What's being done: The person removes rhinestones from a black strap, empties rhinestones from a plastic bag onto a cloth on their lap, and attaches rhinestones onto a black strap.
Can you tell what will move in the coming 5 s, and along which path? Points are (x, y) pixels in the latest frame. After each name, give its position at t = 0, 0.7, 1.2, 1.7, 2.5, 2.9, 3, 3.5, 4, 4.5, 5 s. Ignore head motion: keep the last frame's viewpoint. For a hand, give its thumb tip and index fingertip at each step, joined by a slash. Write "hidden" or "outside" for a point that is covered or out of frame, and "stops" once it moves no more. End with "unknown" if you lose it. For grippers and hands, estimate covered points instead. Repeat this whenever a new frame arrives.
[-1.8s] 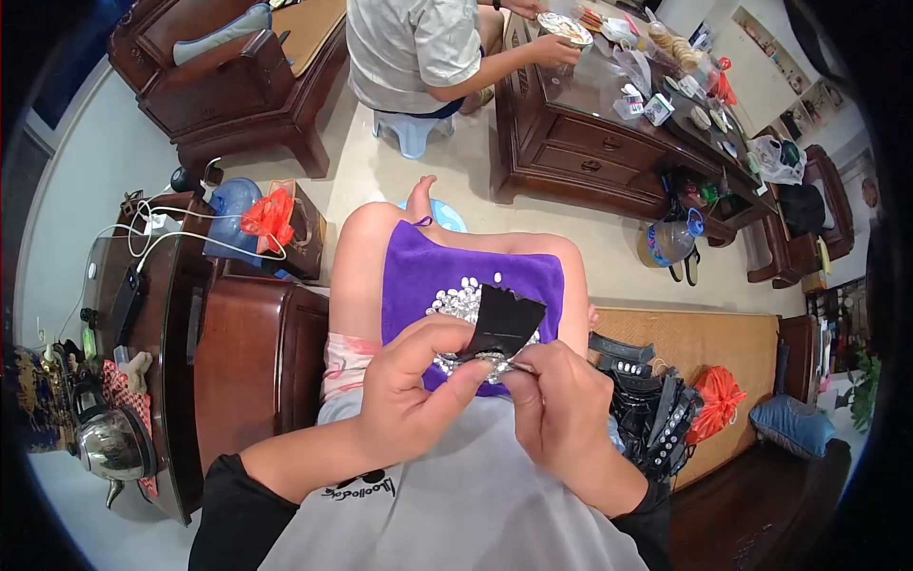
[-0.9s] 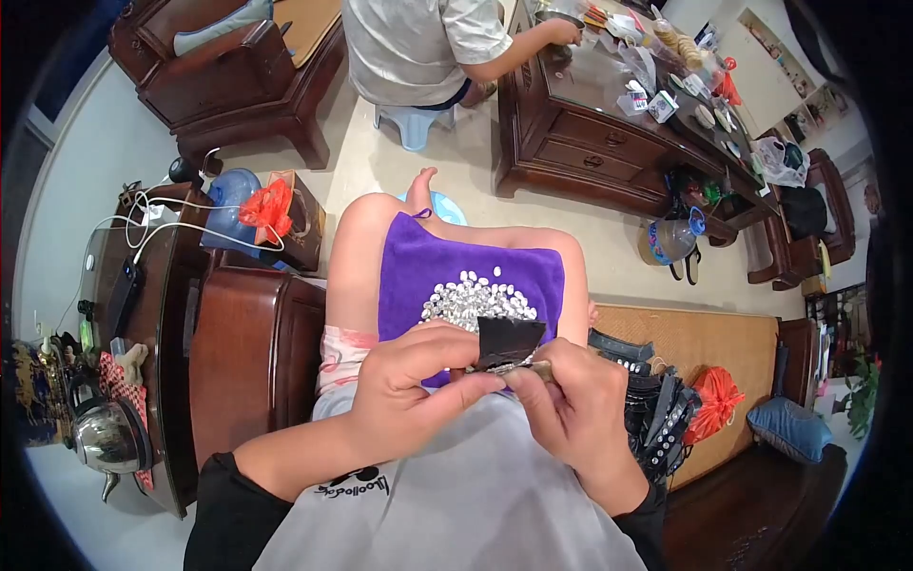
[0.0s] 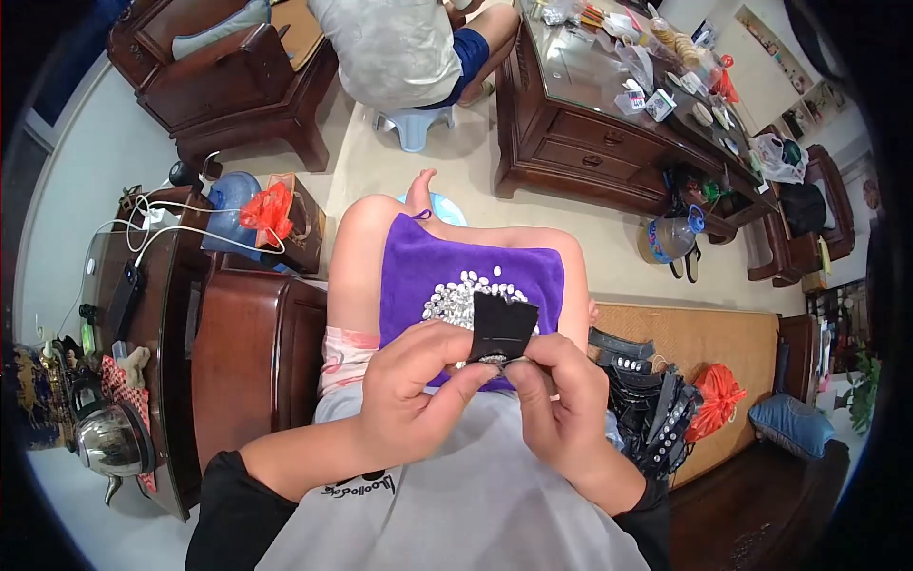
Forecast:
black strap with rhinestones: (499, 340) (491, 339) (496, 329) (502, 336) (501, 339) (499, 335) (498, 333) (496, 336) (489, 335) (648, 329) (668, 409)
left hand: (482, 371)/(486, 358) (477, 356)/(486, 348) (483, 369)/(486, 354) (475, 370)/(481, 363) (472, 371)/(476, 358) (473, 371)/(476, 360) (472, 366)/(475, 356) (476, 359)/(479, 351) (471, 348)/(475, 339) (492, 343)/(500, 320) (485, 335)/(498, 320)

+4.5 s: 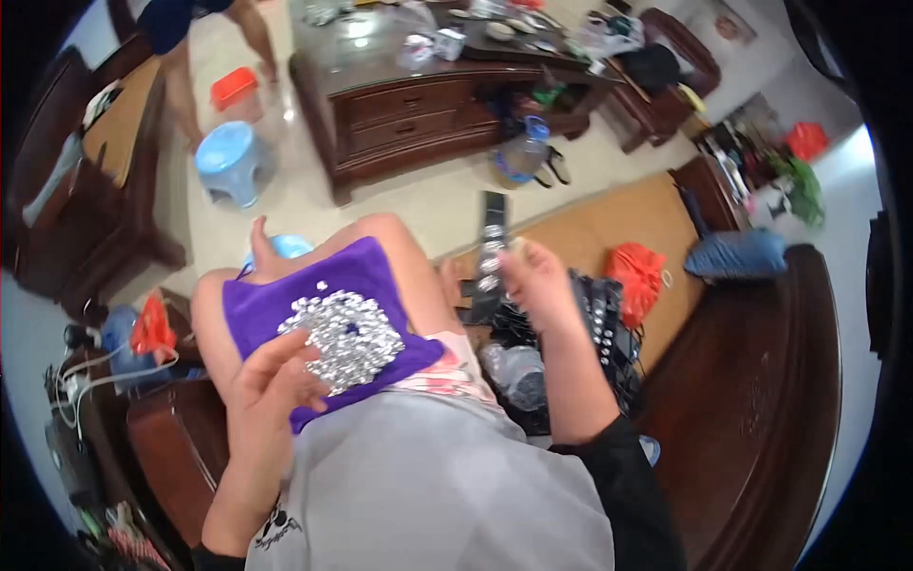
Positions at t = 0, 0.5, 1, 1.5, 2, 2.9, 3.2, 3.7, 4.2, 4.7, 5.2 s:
black strap with rhinestones: (491, 260) (585, 314) (600, 319) stops
black strap with rhinestones: (501, 281) (501, 281) (500, 281) (466, 276) (307, 336) (234, 358) (235, 357) (259, 355) (257, 357) (257, 365) (263, 381)
left hand: (296, 364)/(304, 339) (294, 359)/(305, 338) (284, 361)/(298, 343) (366, 357)/(373, 336) (314, 372)/(315, 352) (243, 370)/(255, 361) (248, 375)/(262, 362) (274, 375)/(279, 353) (279, 379)/(275, 362) (283, 386)/(277, 371) (285, 389)/(282, 377)
right hand: (507, 267)/(508, 264) (598, 294)/(600, 297) (488, 295)/(491, 287) (481, 270)/(480, 263) (522, 366)/(536, 363) (367, 338)/(366, 329) (368, 339)/(367, 327) (311, 352)/(286, 335) (306, 359)/(281, 343) (314, 364)/(284, 349) (322, 376)/(285, 361)

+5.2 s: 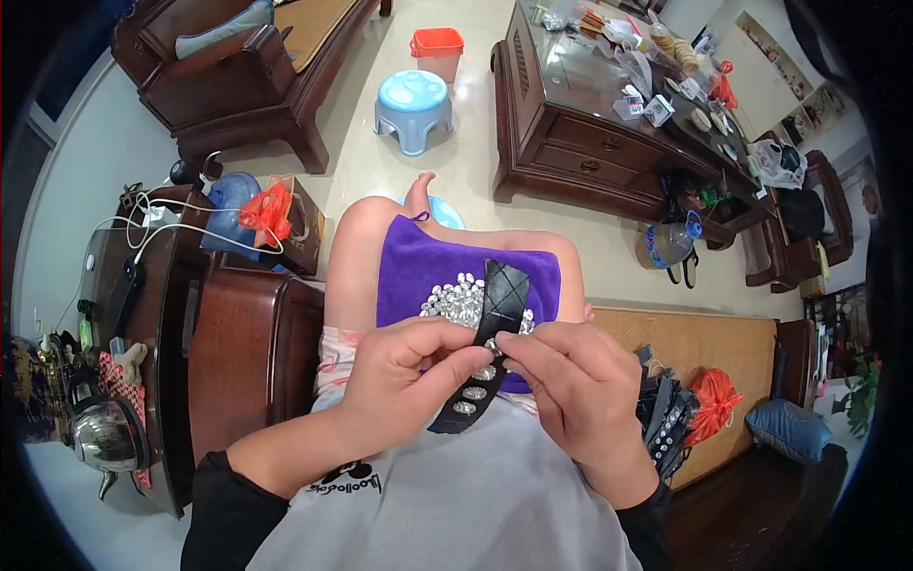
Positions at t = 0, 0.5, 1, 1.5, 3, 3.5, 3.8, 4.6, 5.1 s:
black strap with rhinestones: (489, 350) (490, 360) (492, 357) (486, 370) (488, 359) (502, 359) (500, 360) (495, 353) (493, 357)
small metal tool: hidden hidden hidden (510, 370) (498, 370) (531, 348) hidden hidden hidden
left hand: (477, 362)/(479, 349) (477, 370)/(478, 364) (479, 367)/(481, 360) (477, 354)/(483, 364) (482, 365)/(465, 368) (487, 377)/(486, 366) (486, 376)/(485, 363) (486, 376)/(484, 371) (481, 370)/(474, 371)
right hand: (529, 368)/(513, 341) (531, 378)/(514, 353) (525, 368)/(516, 350) (523, 370)/(526, 360) (514, 370)/(517, 363) (525, 361)/(530, 342) (526, 373)/(521, 357) stops

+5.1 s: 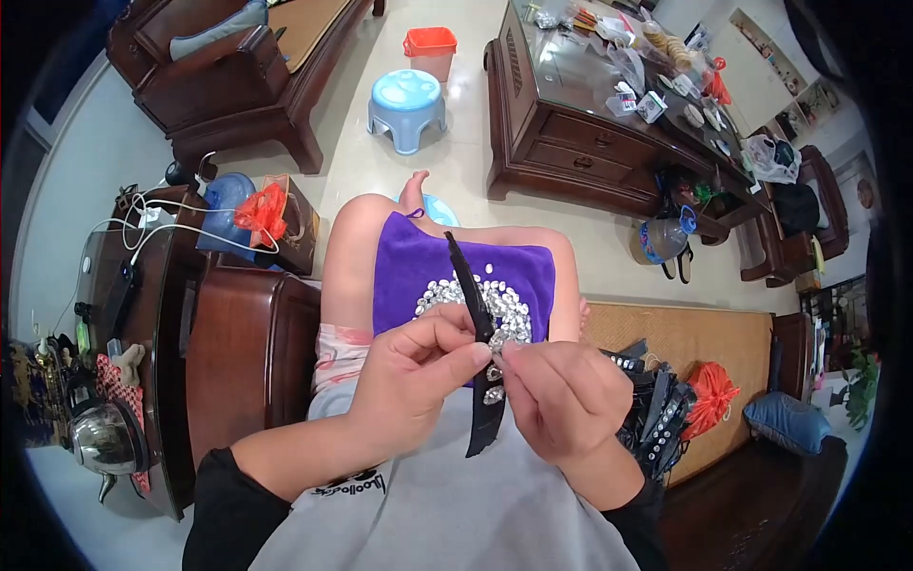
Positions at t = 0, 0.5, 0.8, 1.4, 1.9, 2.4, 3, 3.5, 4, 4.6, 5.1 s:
black strap with rhinestones: (489, 347) (496, 330) (497, 330) (496, 362) (506, 329) (499, 335) (495, 320) (496, 336) (497, 333) (488, 329) (509, 316)
left hand: (478, 360)/(471, 362) (480, 356)/(483, 347) (480, 355)/(481, 345) (479, 345)/(487, 347) (486, 374)/(492, 364) (484, 380)/(482, 374) (481, 374)/(480, 366) (476, 354)/(482, 355) (479, 355)/(464, 364) (479, 360)/(466, 358) (485, 380)/(475, 373)
right hand: (513, 363)/(517, 349) (523, 355)/(520, 332) (522, 354)/(517, 333) (528, 363)/(526, 354) (537, 360)/(538, 341) (522, 376)/(510, 358) (520, 367)/(517, 345) (524, 363)/(521, 351) (515, 367)/(523, 345) (521, 363)/(526, 353) (525, 371)/(528, 359)

